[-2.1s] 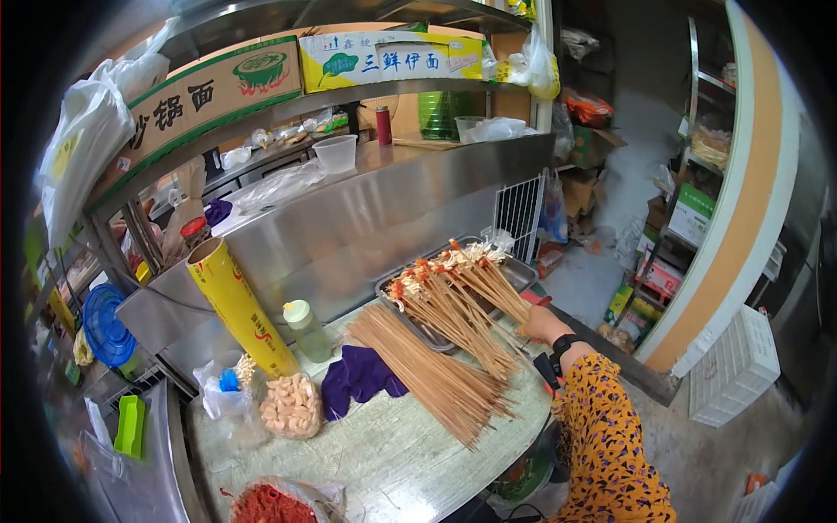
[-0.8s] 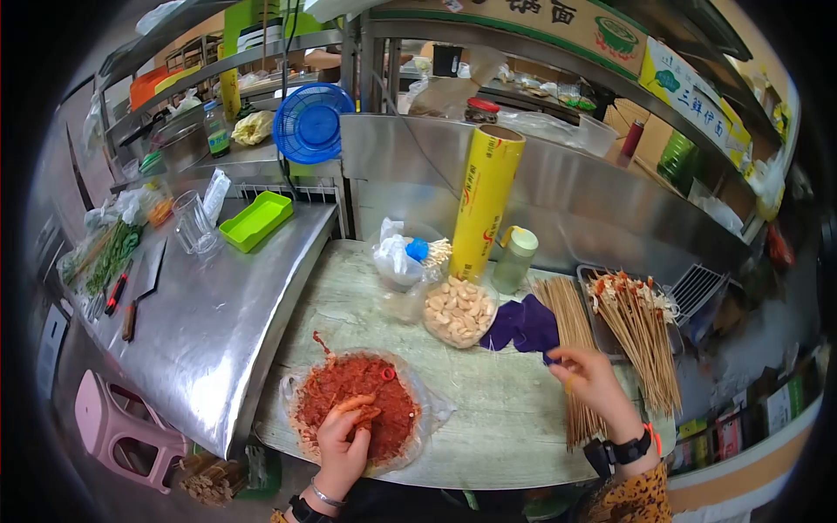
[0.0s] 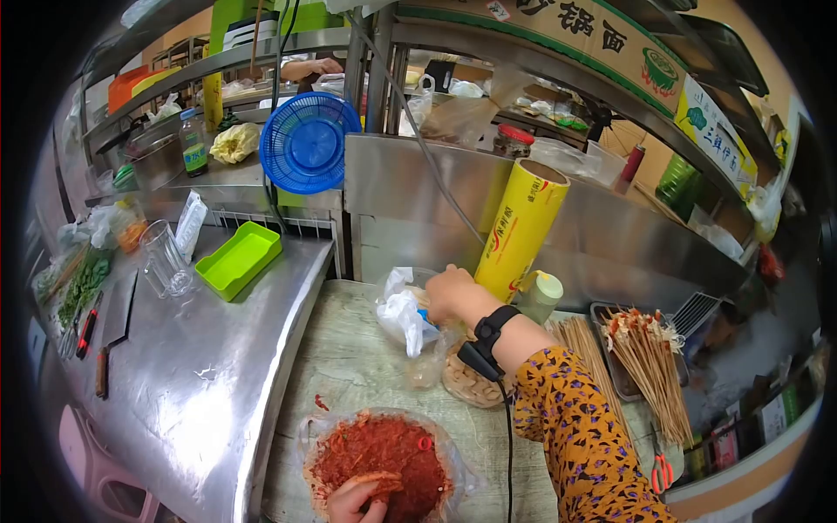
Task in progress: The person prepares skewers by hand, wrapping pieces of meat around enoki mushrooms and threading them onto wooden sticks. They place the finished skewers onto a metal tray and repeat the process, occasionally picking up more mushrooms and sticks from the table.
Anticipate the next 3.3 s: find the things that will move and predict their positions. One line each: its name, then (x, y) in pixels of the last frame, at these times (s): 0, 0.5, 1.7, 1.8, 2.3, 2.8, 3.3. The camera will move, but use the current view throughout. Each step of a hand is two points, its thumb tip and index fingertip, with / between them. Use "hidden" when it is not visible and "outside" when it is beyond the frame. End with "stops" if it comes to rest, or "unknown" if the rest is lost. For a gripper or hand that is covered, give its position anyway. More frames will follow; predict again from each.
large bunch of enoki mushrooms: hidden hidden (461, 275) (467, 271) (534, 294) (534, 478) (537, 470)
white and blue plastic bag: (405, 311) (411, 310) (419, 296) stops
right hand: (440, 316)/(441, 305) (431, 300)/(432, 286) (449, 276)/(449, 264) (453, 274)/(454, 263) (523, 295)/(522, 278) (564, 487)/(546, 461) (526, 484)/(523, 477)

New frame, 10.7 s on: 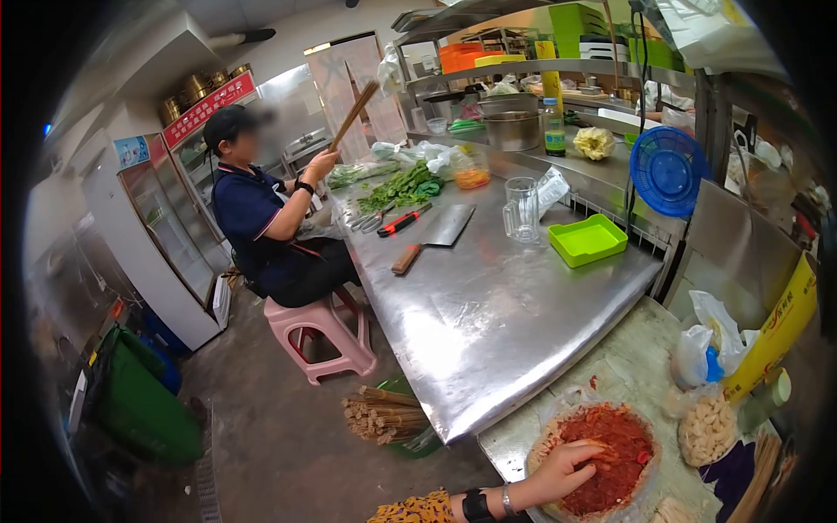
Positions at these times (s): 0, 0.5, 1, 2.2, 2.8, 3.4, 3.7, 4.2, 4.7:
large bunch of enoki mushrooms: (675, 511) (675, 511) outside outside (674, 518) (675, 517) outside stops
red marinated meat slice: hidden hidden (603, 456) (599, 456) (596, 454) (595, 455) (597, 454) (599, 455) (636, 489)

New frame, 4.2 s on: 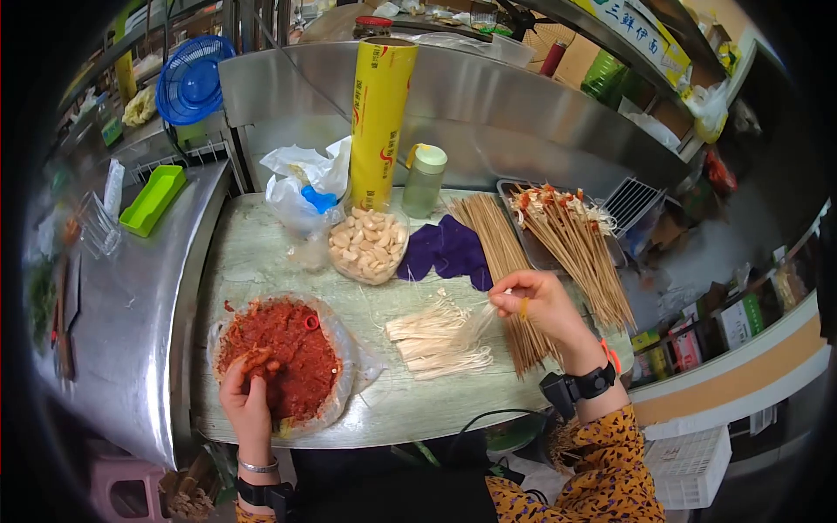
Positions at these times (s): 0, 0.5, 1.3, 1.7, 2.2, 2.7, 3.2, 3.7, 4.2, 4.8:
small tuft of enoki mushrooms: (479, 322) (410, 362) (338, 373) (353, 369) (355, 390) (366, 391) (361, 384) (384, 405) stops
red marinated meat slice: (260, 362) (286, 368) (316, 376) (326, 384) (323, 398) (327, 396) (253, 389) (242, 367) hidden hidden
left hand: (255, 377)/(257, 355) (287, 380)/(292, 354) (323, 381)/(326, 366) (330, 385)/(324, 364) (332, 398)/(326, 383) (333, 395)/(327, 378) (252, 386)/(250, 369) (239, 371)/(237, 359) (281, 353)/(283, 346) (275, 341)/(276, 331)
right hand: (497, 301)/(494, 296) (422, 344)/(417, 334) (356, 394)/(347, 371) (348, 398)/(335, 341) (357, 424)/(328, 372) (355, 420)/(342, 381) (366, 388)/(363, 380) (386, 408)/(387, 402) stops

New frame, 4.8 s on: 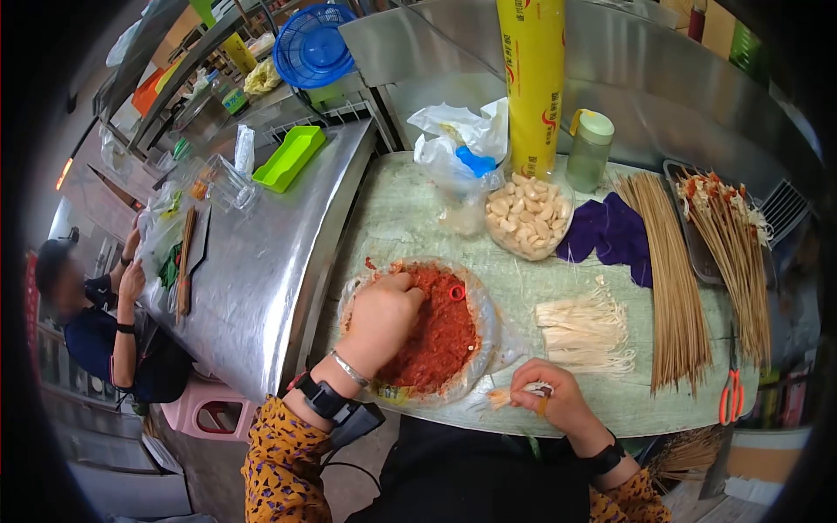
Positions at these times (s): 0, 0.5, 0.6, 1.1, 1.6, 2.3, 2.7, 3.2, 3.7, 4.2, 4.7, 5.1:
small tuft of enoki mushrooms: (515, 394) (515, 394) (515, 395) (516, 395) (515, 395) (517, 397) (445, 377) (469, 368) (450, 337) (453, 335) (442, 305) (454, 333)
red marinated meat slice: hidden hidden hidden hidden (384, 280) (387, 310) (412, 370) (446, 368) (430, 342) (421, 340) (422, 329) (429, 345)
pair of wooden skewer sticks: hidden hidden hidden hidden hidden hidden hidden hidden hidden hidden (575, 320) (605, 370)
left hand: (412, 309)/(415, 299) (401, 302)/(402, 288) (419, 310)/(417, 299) (415, 303)/(412, 288) (377, 294)/(383, 283) (390, 309)/(396, 313) (408, 360)/(431, 361) (438, 375)/(448, 364) (426, 348)/(429, 329) (421, 349)/(428, 332) (415, 335)/(412, 313) (423, 357)/(429, 331)
right hand: (516, 397)/(517, 393) (516, 400)/(517, 393) (514, 399)/(517, 393) (516, 400)/(518, 394) (516, 398)/(517, 392) (516, 404)/(518, 398) (455, 392)/(458, 384) (457, 373)/(465, 367) (674, 309)/(685, 298) (695, 306)/(699, 302) (531, 346)/(529, 338) (500, 380)/(489, 390)

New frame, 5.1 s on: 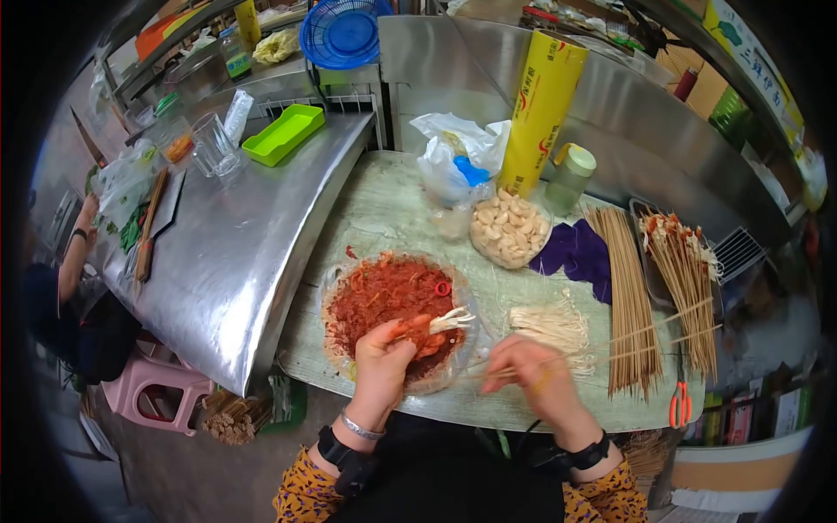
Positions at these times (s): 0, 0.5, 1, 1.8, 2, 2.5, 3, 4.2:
small tuft of enoki mushrooms: (447, 322) (454, 324) (433, 301) (440, 301) (437, 295) (438, 293) (439, 294) (652, 204)
red marinated meat slice: (421, 332) (428, 335) (411, 319) (420, 323) (419, 318) (420, 318) (419, 318) (637, 209)
pair of wooden skewer sticks: (595, 350) (574, 321) (560, 338) (556, 351) (547, 357) (550, 353) (528, 408) (659, 291)
left hand: (414, 344)/(423, 318) (418, 345)/(427, 322) (403, 326)/(410, 305) (412, 330)/(420, 308) (409, 327)/(415, 308) (411, 328)/(414, 306) (414, 335)/(414, 307) (385, 335)/(373, 294)
right hand: (503, 360)/(489, 371) (536, 304)/(515, 325) (546, 317)/(516, 335) (539, 331)/(511, 344) (536, 331)/(510, 343) (536, 328)/(509, 342) (483, 369)/(476, 364) (683, 300)/(674, 286)

